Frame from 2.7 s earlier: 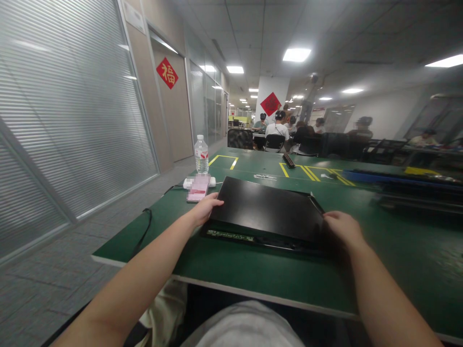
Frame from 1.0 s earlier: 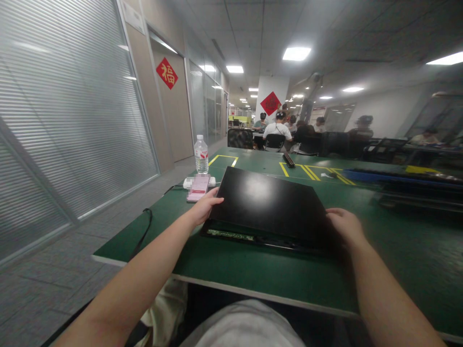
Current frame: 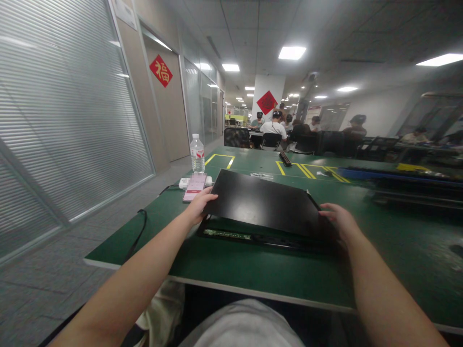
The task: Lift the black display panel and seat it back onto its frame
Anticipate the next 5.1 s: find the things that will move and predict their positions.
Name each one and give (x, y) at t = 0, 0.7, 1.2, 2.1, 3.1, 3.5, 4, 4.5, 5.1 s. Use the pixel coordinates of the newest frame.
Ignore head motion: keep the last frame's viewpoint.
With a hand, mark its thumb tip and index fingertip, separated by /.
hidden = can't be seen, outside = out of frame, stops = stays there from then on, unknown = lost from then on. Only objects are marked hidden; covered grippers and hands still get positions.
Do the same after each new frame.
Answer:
black display panel: (263, 201) (264, 205) (264, 205) (263, 206) (263, 205) (263, 205) (263, 207) (263, 207) (265, 211)
left hand: (218, 198)/(221, 188) (222, 201)/(225, 192) (223, 203)/(225, 193) (223, 202)/(225, 193) (222, 200)/(225, 190) (223, 200)/(227, 189) (223, 200)/(223, 192) (223, 201)/(223, 194) (219, 207)/(219, 208)
right hand: (326, 205)/(321, 207) (323, 207)/(321, 209) (317, 211)/(317, 213) (318, 214)/(316, 216) (319, 215)/(316, 216) (319, 215)/(316, 216) (321, 209)/(318, 214) (323, 206)/(319, 213) (320, 211)/(318, 214)

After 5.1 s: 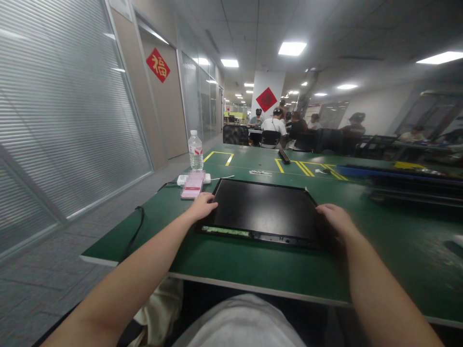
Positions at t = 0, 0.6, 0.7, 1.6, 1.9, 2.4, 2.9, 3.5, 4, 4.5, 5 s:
left hand: (217, 204)/(218, 205) (216, 203)/(216, 200) (216, 204)/(216, 200) (217, 205)/(216, 200) (219, 207)/(218, 196) (219, 221)/(227, 205) (218, 226)/(231, 208) (219, 226)/(232, 212) (211, 203)/(215, 200) (209, 204)/(216, 202) (206, 203)/(214, 194)
right hand: (318, 208)/(316, 211) (320, 212)/(315, 212) (321, 212)/(315, 212) (319, 213)/(315, 214) (319, 213)/(316, 214) (308, 217)/(302, 212) (308, 217)/(302, 212) (308, 217)/(301, 212) (318, 215)/(313, 212) (319, 221)/(313, 214) (318, 220)/(312, 215)

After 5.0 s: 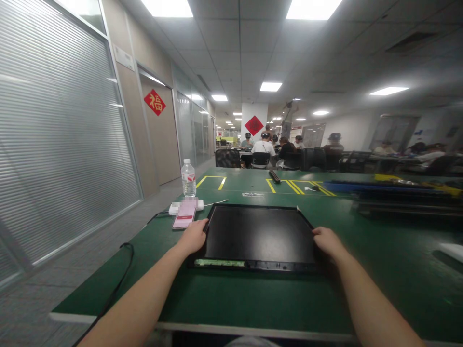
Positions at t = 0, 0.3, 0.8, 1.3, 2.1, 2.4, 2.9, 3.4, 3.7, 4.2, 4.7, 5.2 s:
black display panel: (258, 233) (257, 234) (259, 231) (259, 230) (259, 231) (259, 232) (258, 225) (258, 215) (261, 216) (299, 214) (334, 213) (342, 219)
left hand: (200, 232)/(208, 221) (201, 232)/(211, 222) (206, 231)/(213, 215) (209, 222)/(208, 216) (217, 229)/(216, 219) (218, 230)/(215, 219) (217, 224)/(215, 210) (208, 215)/(207, 201) (206, 215)/(208, 205) (209, 215)/(208, 213) (212, 233)/(214, 225) (213, 235)/(215, 228)
right hand: (315, 240)/(309, 234) (315, 239)/(309, 233) (316, 238)/(311, 233) (315, 235)/(312, 235) (314, 235)/(311, 235) (315, 235)/(311, 235) (312, 230)/(314, 223) (313, 219)/(313, 216) (318, 217)/(315, 215) unknown

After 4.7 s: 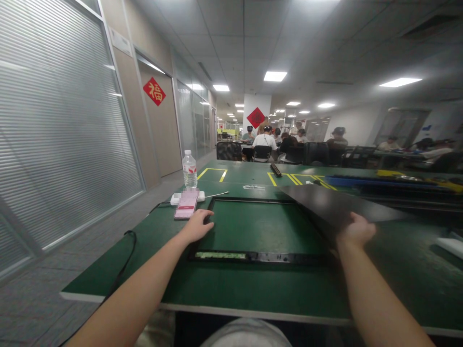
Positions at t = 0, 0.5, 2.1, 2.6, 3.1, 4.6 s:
black display panel: (334, 206) (342, 213) hidden hidden (272, 205) (254, 217)
left hand: (213, 224)/(214, 216) (213, 225)/(216, 218) (212, 226)/(216, 219) (208, 204)/(210, 203) (205, 201)/(210, 201) (213, 207)/(211, 200)

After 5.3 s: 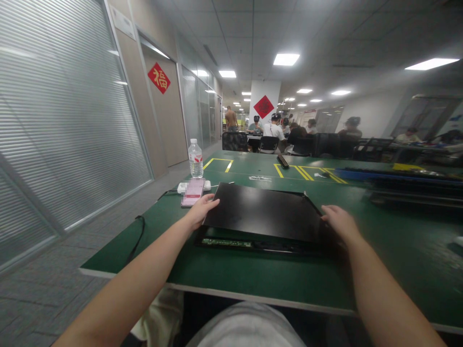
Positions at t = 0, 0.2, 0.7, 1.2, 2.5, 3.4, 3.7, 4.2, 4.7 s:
left hand: (223, 201)/(219, 195) (221, 205)/(221, 194) (222, 209)/(220, 199) (222, 209)/(219, 199) (218, 209)/(219, 206) (218, 214)/(218, 209) (219, 213)/(218, 208) (226, 220)/(223, 204) (224, 235)/(233, 214)
right hand: (322, 207)/(320, 211) (322, 208)/(320, 212) (321, 211)/(320, 212) (323, 214)/(322, 212) (324, 216)/(321, 214) (324, 217)/(320, 215) (324, 217)/(320, 215) (323, 217)/(319, 214) (313, 222)/(306, 215)

